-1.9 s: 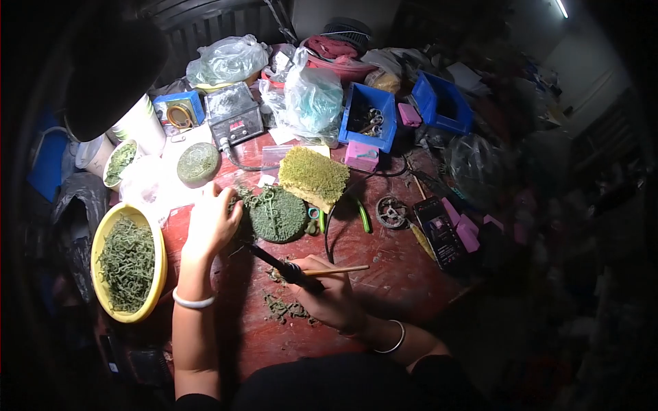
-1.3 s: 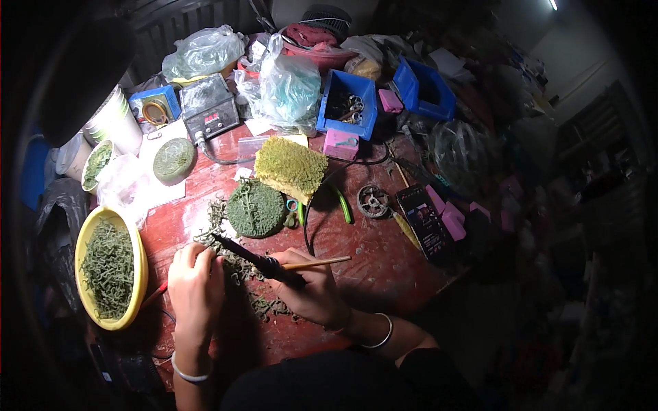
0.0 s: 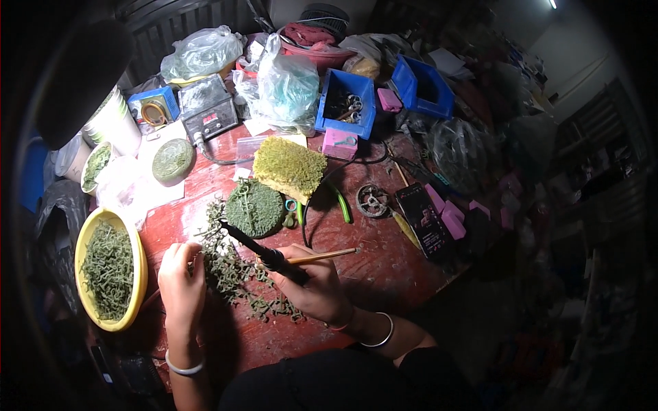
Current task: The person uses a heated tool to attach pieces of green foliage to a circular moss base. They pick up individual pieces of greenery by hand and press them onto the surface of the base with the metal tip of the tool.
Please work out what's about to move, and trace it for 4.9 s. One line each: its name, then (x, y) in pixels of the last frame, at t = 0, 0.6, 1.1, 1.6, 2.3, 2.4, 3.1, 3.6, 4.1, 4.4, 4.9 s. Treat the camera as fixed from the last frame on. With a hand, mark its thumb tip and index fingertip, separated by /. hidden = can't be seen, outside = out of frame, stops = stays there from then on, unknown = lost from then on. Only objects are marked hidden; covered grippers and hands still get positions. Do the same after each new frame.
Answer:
black soldering iron: (269, 257) (270, 257) (272, 259) (272, 260) (273, 262) (284, 259) (288, 257) (273, 259) (274, 259) (255, 271) (244, 283)
thin wooden-handled brush: (311, 258) (311, 257) (312, 258) (310, 259) (310, 260) (318, 256) (321, 255) (311, 259) (311, 260) (295, 277) (285, 284)
small green foliage sprig: hidden hidden hidden hidden hidden hidden hidden hidden (213, 278) (237, 288) (248, 294)
left hand: (197, 254)/(196, 251) (185, 260)/(184, 255) (184, 262)/(185, 258) (184, 268)/(184, 264) (198, 272)/(198, 259) (194, 271)/(194, 259) (206, 271)/(202, 262) (179, 266)/(182, 257) (188, 268)/(197, 269) (222, 280)/(231, 278) (244, 291)/(244, 280)
right hand: (280, 271)/(273, 260) (274, 270)/(272, 261) (273, 270)/(271, 262) (273, 274)/(267, 266) (272, 276)/(264, 263) (277, 272)/(268, 262) (279, 270)/(271, 259) (273, 274)/(269, 259) (273, 276)/(268, 260) (265, 279)/(259, 262) (255, 290)/(252, 272)

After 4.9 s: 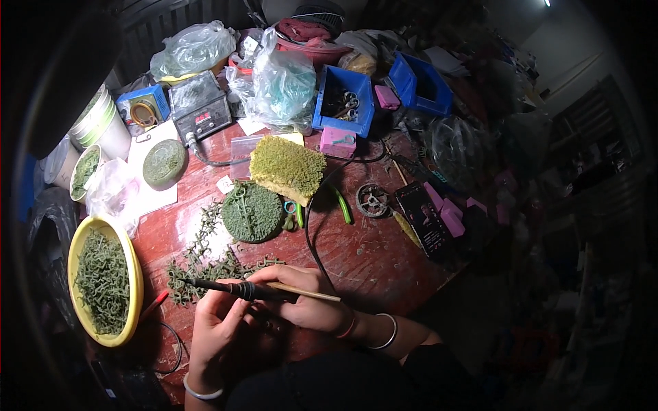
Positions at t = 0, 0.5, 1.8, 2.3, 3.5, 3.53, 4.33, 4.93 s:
black soldering iron: (247, 291) (250, 285) (267, 275) (286, 264) (249, 290) (249, 290) (258, 268) (253, 285)
thin wooden-handled brush: (290, 290) (301, 287) (308, 280) (322, 274) (300, 292) (301, 292) (305, 284) (295, 289)
small green foliage sprig: (251, 301) (264, 306) hidden hidden hidden hidden (239, 296) (254, 303)
left hand: (246, 298)/(245, 286) (263, 311)/(253, 283) (258, 309)/(244, 273) (267, 306)/(257, 278) (251, 301)/(243, 294) (251, 301)/(242, 293) (234, 296)/(228, 292) (246, 301)/(240, 293)
right hand: (259, 298)/(255, 280) (265, 295)/(260, 274) (269, 286)/(267, 267) (277, 280)/(279, 262) (268, 296)/(260, 276) (268, 297)/(260, 276) (275, 281)/(268, 258) (265, 302)/(259, 276)

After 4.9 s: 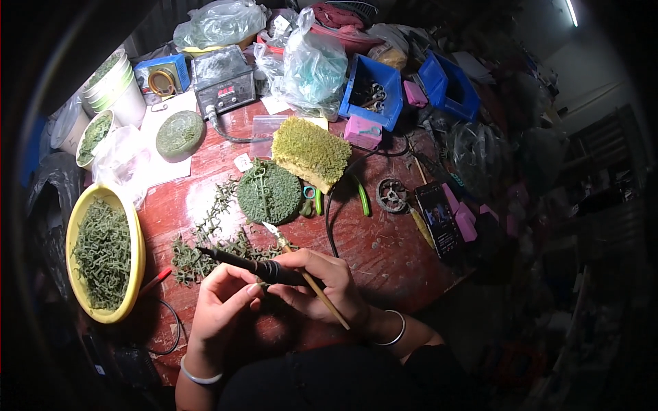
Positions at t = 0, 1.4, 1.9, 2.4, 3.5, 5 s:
black soldering iron: (265, 270) (345, 285) (337, 279) (341, 280) (345, 279) (345, 288)
thin wooden-handled brush: (309, 278) (339, 274) (341, 273) (343, 272) (348, 269) (348, 275)
small green foliage sprig: (263, 289) (266, 270) (265, 271) (265, 271) (256, 271) (246, 271)
left hand: (254, 286)/(249, 277) (264, 289)/(264, 257) (266, 291)/(265, 257) (264, 288)/(264, 259) (261, 284)/(263, 267) (257, 283)/(255, 267)
right hand: (276, 289)/(273, 262) (296, 274)/(290, 261) (297, 272)/(292, 261) (301, 267)/(296, 261) (303, 270)/(298, 266) (304, 271)/(298, 268)

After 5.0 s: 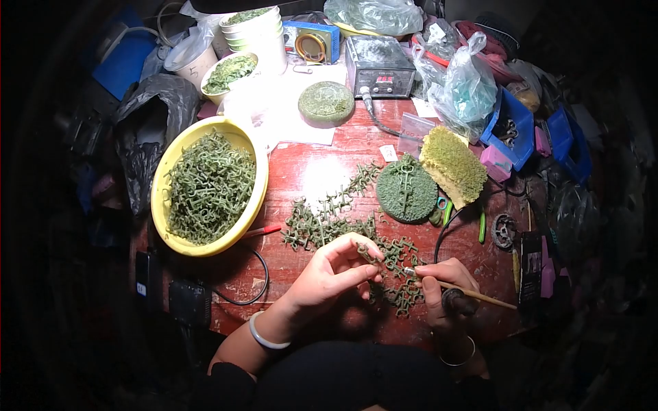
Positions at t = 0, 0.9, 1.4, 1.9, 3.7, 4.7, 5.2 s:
black soldering iron: (454, 301) (442, 300) (443, 296) (453, 295) (411, 259) (411, 259) (435, 259)
thin wooden-handled brush: (462, 290) (454, 291) (456, 289) (460, 287) (447, 293) (447, 293) (463, 290)
small green foliage sprig: (368, 256) (389, 265) (387, 265) (383, 263) hidden (355, 234) (361, 237)
right hand: (425, 274)/(420, 270) (414, 277)/(414, 269) (418, 273)/(415, 268) (419, 275)/(415, 268) (413, 274)/(429, 261) (413, 273)/(428, 262) (439, 276)/(443, 256)

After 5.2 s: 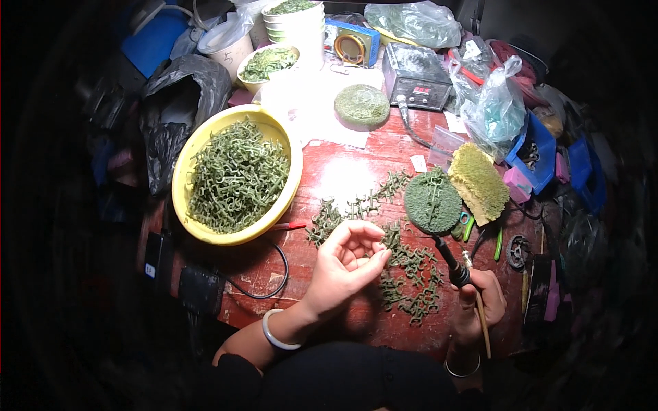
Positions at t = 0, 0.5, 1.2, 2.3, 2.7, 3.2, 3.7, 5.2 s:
black soldering iron: (456, 271) (486, 308) (476, 310) (482, 301) (482, 299) (483, 296) (480, 295) (436, 290)
thin wooden-handled brush: (479, 303) (474, 292) (476, 298) (480, 291) (479, 289) (479, 288) (479, 289) (460, 298)
small green foliage sprig: (388, 242) (403, 264) (404, 268) (403, 263) (402, 261) (400, 260) (369, 247) (400, 280)
left hand: (384, 254)/(379, 233) (399, 279)/(408, 250) (397, 280)/(412, 254) (395, 277)/(404, 249) (395, 276)/(402, 248) (394, 276)/(401, 250) (379, 262)/(375, 245) (404, 291)/(414, 265)
right hand: (460, 287)/(463, 269) (453, 282)/(452, 269) (448, 283)/(446, 270) (452, 277)/(452, 268) (453, 277)/(452, 268) (452, 276)/(453, 267) (448, 278)/(451, 265) (421, 287)/(428, 271)

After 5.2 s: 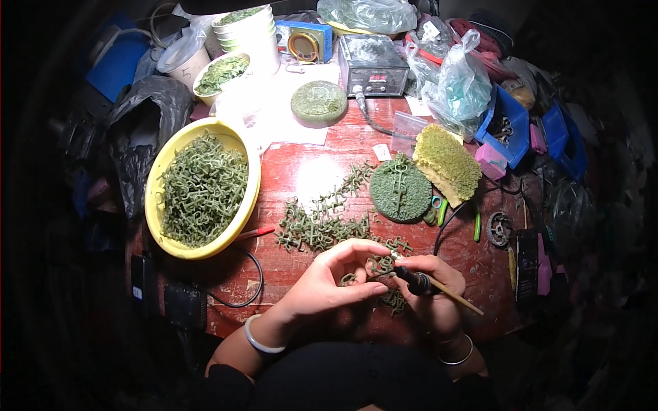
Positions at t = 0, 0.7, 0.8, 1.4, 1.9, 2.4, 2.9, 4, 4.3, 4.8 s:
black soldering iron: (413, 279) (429, 284) (445, 290) (447, 294) (446, 296) (470, 209) (419, 260) (416, 264) (418, 263) (395, 280)
thin wooden-handled brush: (439, 286) (443, 284) (447, 286) (450, 287) (451, 285) (474, 275) (455, 292) (454, 294) (455, 294) (427, 293)
small green foliage sprig: (373, 273) (367, 264) (362, 261) (360, 265) (359, 266) (347, 251) (339, 247) (337, 248) (339, 247) (353, 272)
left hand: (378, 285)/(386, 257) (372, 276)/(373, 260) (369, 273)/(369, 258) (361, 273)/(367, 258) (363, 273)/(367, 260) (349, 259)/(351, 243) (345, 254)/(343, 240) (344, 253)/(341, 240) (344, 253)/(342, 240) (371, 278)/(375, 266)
right hand: (397, 278)/(401, 262) (400, 277)/(404, 260) (408, 275)/(409, 259) (411, 277)/(408, 267) (412, 277)/(408, 268) (473, 232)/(485, 219) (422, 270)/(440, 258) (413, 274)/(436, 263) (416, 275)/(436, 263) (390, 288)/(400, 274)

